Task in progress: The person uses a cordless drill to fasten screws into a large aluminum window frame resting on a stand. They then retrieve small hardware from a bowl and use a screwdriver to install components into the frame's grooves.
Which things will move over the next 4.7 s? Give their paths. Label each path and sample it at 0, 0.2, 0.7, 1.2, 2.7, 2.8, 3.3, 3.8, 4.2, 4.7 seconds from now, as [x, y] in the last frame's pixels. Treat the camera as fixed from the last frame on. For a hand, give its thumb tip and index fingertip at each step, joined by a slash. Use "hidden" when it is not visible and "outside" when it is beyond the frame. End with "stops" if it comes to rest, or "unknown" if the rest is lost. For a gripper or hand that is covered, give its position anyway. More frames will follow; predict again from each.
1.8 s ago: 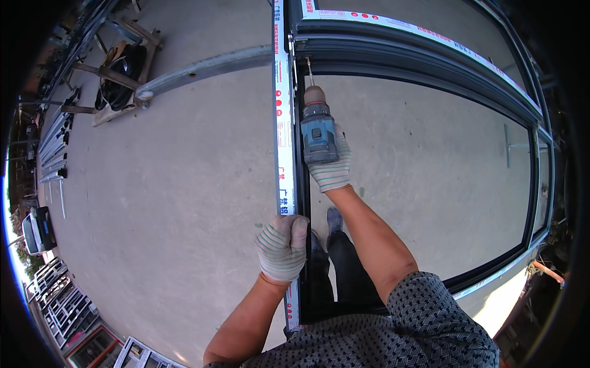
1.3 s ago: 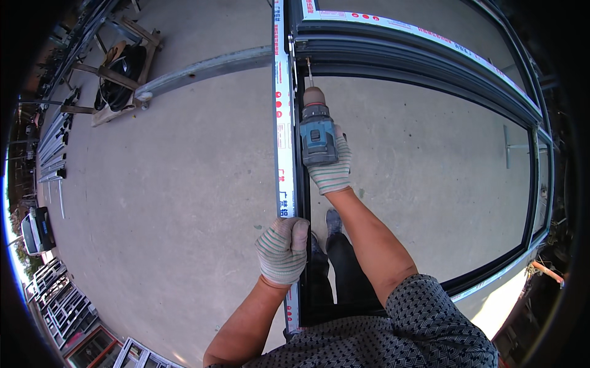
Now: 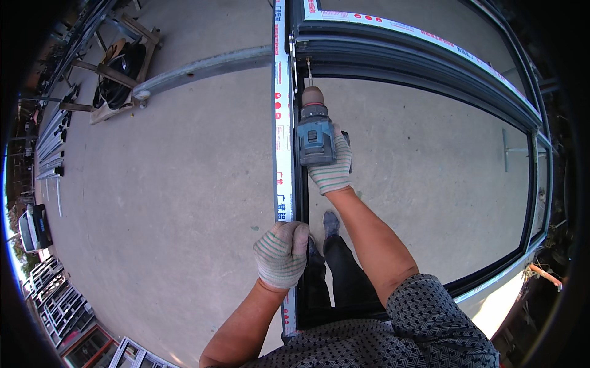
blue cordless drill: [315, 133] [314, 133] [315, 131] [314, 129] [379, 276] [378, 276] [381, 276] [388, 270] [392, 271] [395, 266]
left hand: [304, 227]/[302, 226] [305, 227]/[302, 226] [302, 226]/[302, 228] [300, 225]/[301, 227] [266, 235]/[283, 218] [263, 233]/[281, 221] [272, 238]/[288, 223] [287, 248]/[299, 235] [296, 247]/[309, 244] [304, 248]/[312, 249]
right hand: [335, 126]/[321, 119] [335, 125]/[320, 119] [336, 125]/[321, 118] [333, 121]/[320, 115] [365, 283]/[364, 272] [364, 283]/[361, 271] [367, 283]/[366, 274] [372, 281]/[371, 268] [379, 282]/[376, 268] [385, 276]/[379, 257]

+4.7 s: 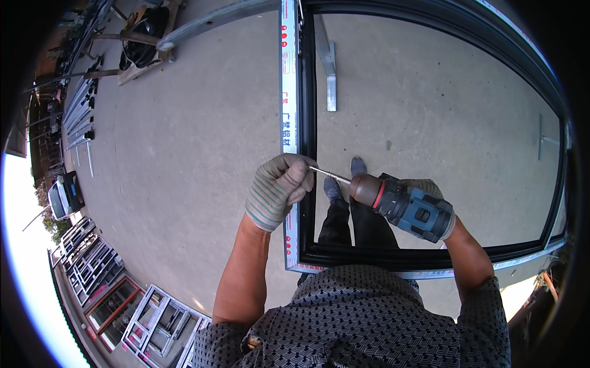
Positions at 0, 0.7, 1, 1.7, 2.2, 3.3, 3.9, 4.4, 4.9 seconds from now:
blue cordless drill: [404, 206] [397, 180] [398, 141] [389, 90] [391, 78] [391, 76] [387, 78] [386, 77] [382, 75]
brass screw: [309, 167] [307, 147] [299, 97] [303, 56] [301, 56] [299, 58] stops
left hand: [302, 162]/[313, 168] [299, 136]/[308, 145] [264, 122]/[281, 127] [255, 135]/[272, 142] [260, 137]/[275, 144] [264, 138]/[278, 143] stops
right hand: [393, 216]/[388, 193] [388, 201]/[383, 179] [383, 162]/[380, 140] [377, 106]/[368, 94] [378, 92]/[374, 90] [376, 93]/[376, 90] [373, 94]/[370, 88] stops

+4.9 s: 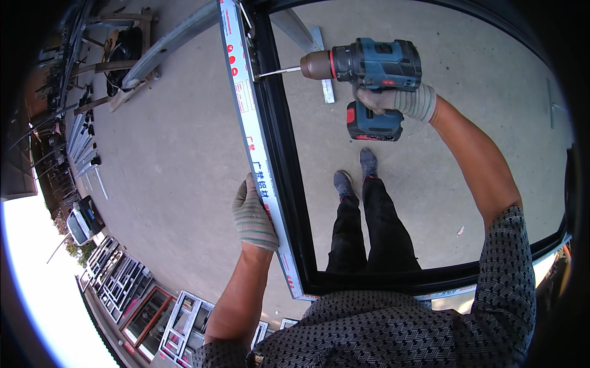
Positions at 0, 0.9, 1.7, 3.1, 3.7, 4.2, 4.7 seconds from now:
blue cordless drill: [372, 75] [459, 194] [213, 255] [101, 138] [93, 73] [107, 38] [108, 34]
left hand: [248, 177]/[261, 175] [252, 175]/[266, 173] [165, 248]/[167, 230] [88, 131]/[94, 124] [85, 73]/[93, 68] [106, 12]/[116, 11] outside
right hand: [358, 102]/[356, 93] [430, 192]/[434, 174] [214, 257]/[204, 247] [101, 150]/[101, 141] [90, 87]/[93, 73] [100, 50]/[107, 36] [104, 38]/[109, 27]

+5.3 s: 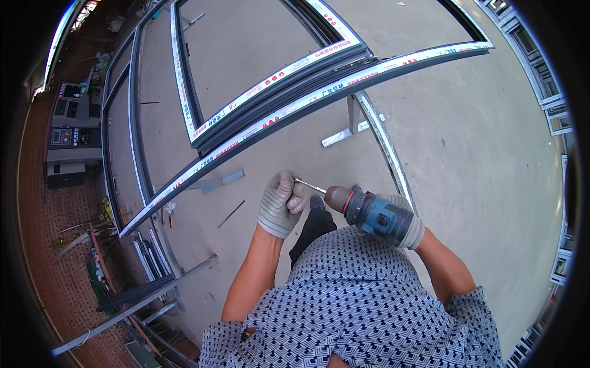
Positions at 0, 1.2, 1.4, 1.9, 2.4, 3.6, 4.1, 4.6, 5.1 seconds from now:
blue cordless drill: [371, 213] [360, 151] [359, 145] [356, 142] [355, 148] [349, 148] [349, 143] [348, 140] [351, 135]
brass screw: [298, 179] [334, 80] [336, 78] [332, 78] [326, 82] [319, 84] [321, 82] [320, 81] hidden
left hand: [283, 173]/[298, 178] [270, 60]/[280, 72] [268, 46]/[273, 56] [272, 45]/[277, 56] [276, 50]/[279, 62] [273, 52]/[275, 64] [273, 51]/[275, 64] [273, 50]/[276, 62] [266, 47]/[271, 57]
right hand: [369, 234]/[364, 214] [341, 153]/[345, 145] [343, 147]/[346, 138] [340, 144]/[344, 134] [336, 149]/[340, 141] [334, 151]/[338, 141] [331, 147]/[337, 138] [330, 144]/[334, 134] [335, 147]/[340, 136]

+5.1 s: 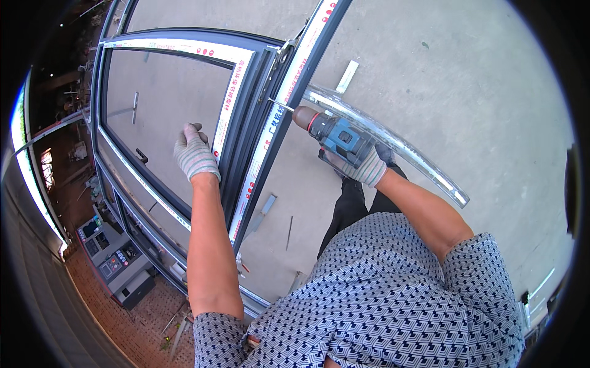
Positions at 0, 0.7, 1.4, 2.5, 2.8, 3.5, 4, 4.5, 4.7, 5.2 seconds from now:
blue cordless drill: [336, 135] [404, 179] [399, 189] [397, 192] [397, 193] [399, 196] [393, 192] [387, 182] [380, 175] [357, 142]
handful of brass screws: hidden [307, 170] [313, 175] [307, 176] [307, 179] hidden hidden [298, 163] hidden hidden
brass screw: hidden hidden hidden hidden hidden [307, 190] [302, 179] [292, 156] [290, 145] [272, 100]
left hand: [187, 125]/[202, 127] [294, 165]/[304, 147] [302, 171]/[310, 156] [297, 175]/[305, 158] [295, 173]/[304, 159] [299, 179]/[308, 170] [288, 166]/[302, 160] [278, 159]/[292, 149] [281, 155]/[296, 146] [200, 152]/[213, 145]
right hand: [328, 160]/[326, 145] [392, 196]/[385, 188] [388, 208]/[381, 196] [389, 212]/[378, 200] [389, 212]/[380, 204] [391, 215]/[388, 204] [384, 212]/[381, 197] [373, 203]/[369, 182] [367, 196]/[362, 176] [340, 156]/[337, 149]

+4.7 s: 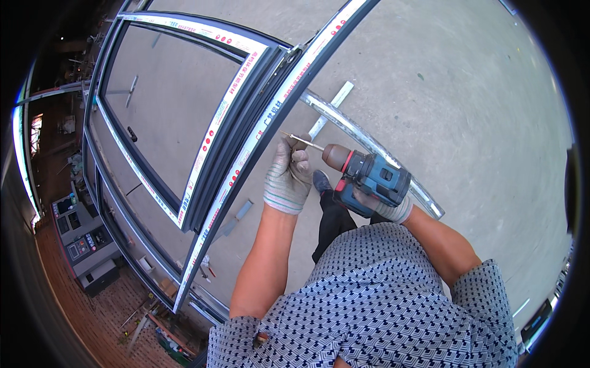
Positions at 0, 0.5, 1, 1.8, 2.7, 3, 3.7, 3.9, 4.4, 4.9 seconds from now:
blue cordless drill: [371, 176] [351, 141] [345, 138] [349, 150] [343, 147] [342, 146] [335, 150] [349, 164] [370, 182] [355, 206]
brass screw: [287, 134] [278, 89] [274, 89] [275, 101] [276, 104] [276, 104] hidden hidden hidden hidden
left hand: [277, 141]/[293, 135] [198, 124]/[212, 121] [177, 116]/[189, 117] [182, 118]/[194, 122] [183, 123]/[195, 127] [184, 122]/[194, 126] [186, 119]/[196, 123] [189, 117]/[198, 120] [193, 108]/[202, 110] [280, 239]/[288, 236]
right hand: [355, 195]/[352, 175] [333, 153]/[332, 146] [328, 152]/[324, 142] [333, 163]/[329, 152] [323, 163]/[321, 150] [325, 161]/[322, 152] [332, 164]/[324, 153] [339, 180]/[338, 168] [361, 199]/[360, 190] [346, 224]/[346, 213]

